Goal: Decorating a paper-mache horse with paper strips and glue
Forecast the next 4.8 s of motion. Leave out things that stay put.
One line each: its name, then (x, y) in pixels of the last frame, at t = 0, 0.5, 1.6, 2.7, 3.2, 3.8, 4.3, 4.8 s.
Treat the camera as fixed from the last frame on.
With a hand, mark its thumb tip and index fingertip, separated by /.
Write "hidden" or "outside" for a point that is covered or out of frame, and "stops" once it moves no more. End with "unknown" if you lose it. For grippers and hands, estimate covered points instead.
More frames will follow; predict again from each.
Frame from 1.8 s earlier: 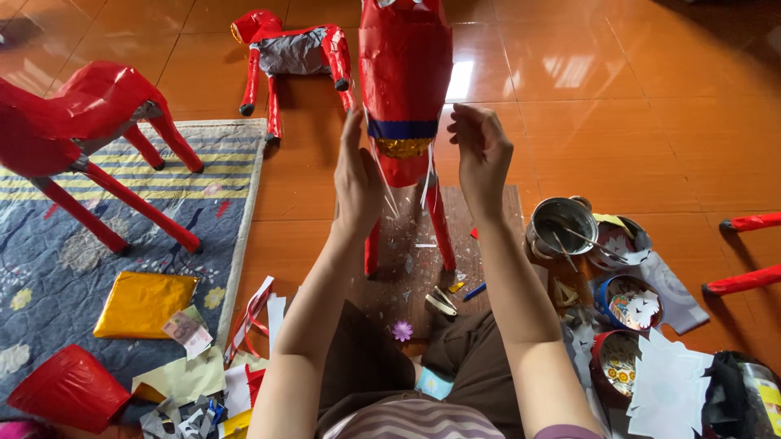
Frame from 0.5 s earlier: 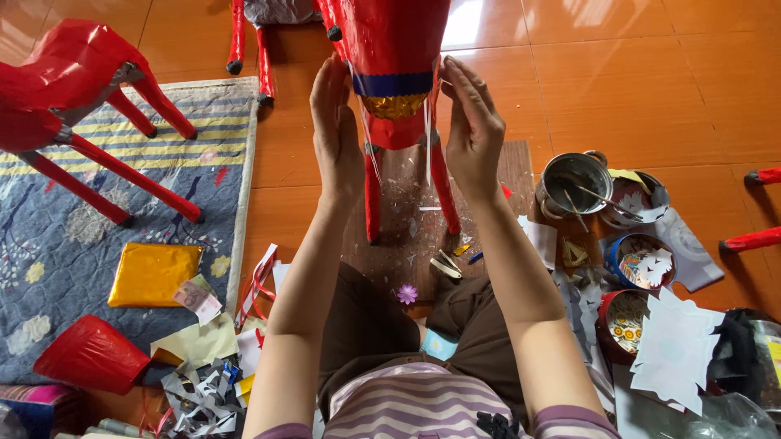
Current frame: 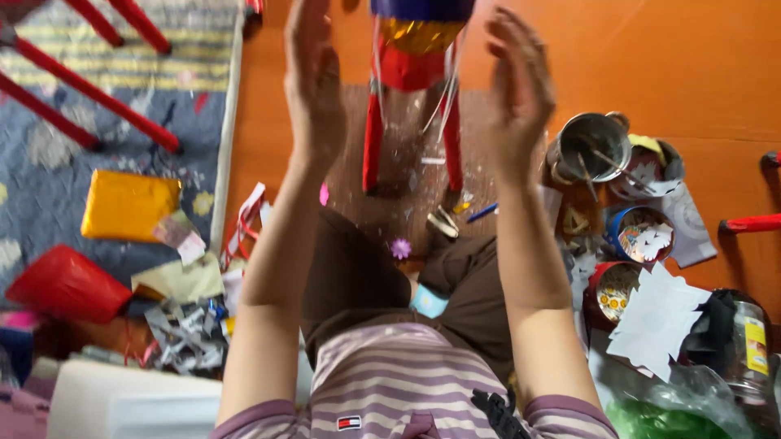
round yellow flower sticker: hidden hidden hidden hidden hidden hidden (508, 231) (538, 173)
left hand: (324, 48)/(309, 2) (361, 212)/(363, 205) (376, 230)/(378, 226) (376, 230)/(376, 227) (378, 228)/(378, 226) (376, 230)/(376, 228) (476, 236)/(485, 220) (405, 225)/(406, 221)
right hand: (500, 56)/(495, 24) (471, 227)/(470, 227) (616, 293)/(617, 296) (609, 293)/(607, 295) (633, 289)/(628, 294) (615, 294)/(607, 293) (509, 232)/(508, 228) (525, 175)/(534, 163)

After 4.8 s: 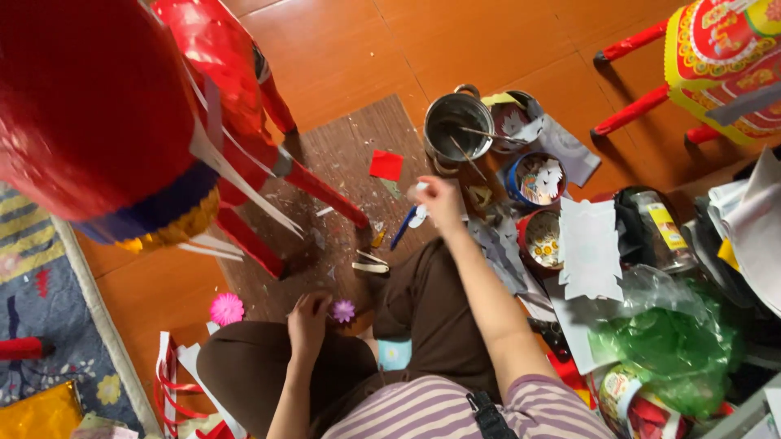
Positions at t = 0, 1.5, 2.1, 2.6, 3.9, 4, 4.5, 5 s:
round yellow flower sticker: (421, 187) (350, 229) (326, 258) (320, 254) (223, 152) (219, 151) (213, 156) (214, 148)
round yellow flower sticker: (325, 301) (333, 247) (312, 263) (311, 265) (68, 210) hidden hidden hidden
left hand: (329, 300)/(328, 295) (334, 259)/(328, 245) (314, 274)/(312, 259) (317, 272)/(316, 258) (91, 251)/(39, 231) (97, 259)/(43, 233) (138, 256)/(60, 224) (102, 277)/(56, 237)
right hand: (411, 194)/(413, 179) (359, 231)/(350, 226) (333, 265)/(321, 266) (333, 269)/(316, 264) (225, 183)/(208, 170) (221, 172)/(211, 161) (211, 181)/(202, 174) (213, 166)/(206, 160)

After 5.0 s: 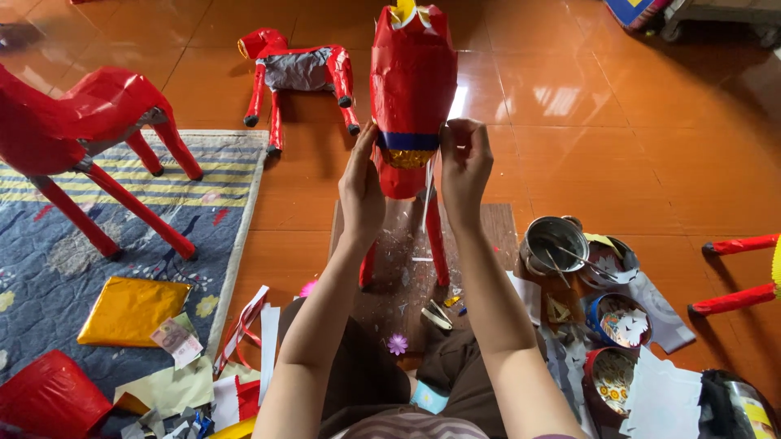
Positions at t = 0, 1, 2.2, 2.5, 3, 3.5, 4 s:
white serrated paper cutout: (504, 283) (504, 283) (509, 277) (455, 259) (421, 243) (410, 87) (406, 77)
left hand: (367, 158)/(375, 126) (331, 288)/(335, 278) (354, 299)/(357, 292) (445, 291)/(448, 276) (417, 254)/(415, 250) (399, 101)/(397, 63) (394, 93)/(402, 61)
right hand: (448, 129)/(448, 125) (558, 364)/(557, 365) (515, 287)/(516, 288) (462, 284)/(465, 281) (430, 256)/(428, 247) (430, 106)/(433, 77) (422, 96)/(419, 73)

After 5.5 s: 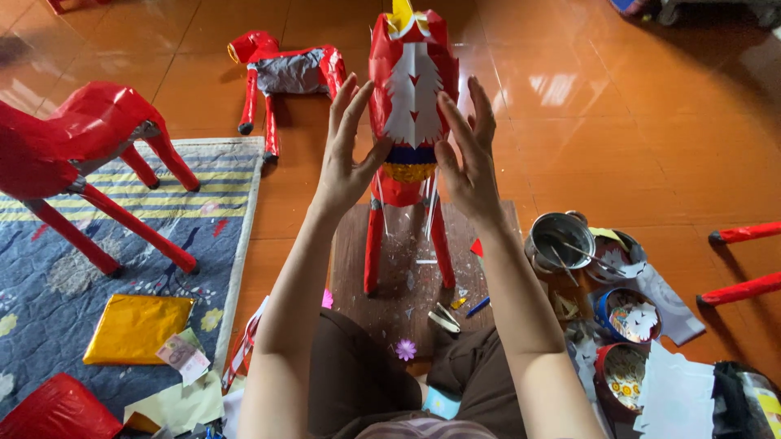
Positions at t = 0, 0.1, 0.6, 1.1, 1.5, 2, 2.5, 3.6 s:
small paper eye cutout: hidden hidden hidden hidden hidden hidden (575, 308) (452, 319)
left hand: (389, 137)/(370, 88) (387, 139)/(382, 103) (368, 171)/(378, 147) (397, 303)/(400, 294) (384, 326)/(385, 319) (365, 319)/(369, 311) (448, 323)/(447, 319) (449, 318)/(448, 315)
right hand: (440, 138)/(449, 94) (441, 134)/(445, 89) (507, 230)/(506, 215) (602, 390)/(597, 394) (627, 336)/(623, 343) (615, 314)/(614, 310) (577, 313)/(578, 305) (620, 301)/(618, 301)

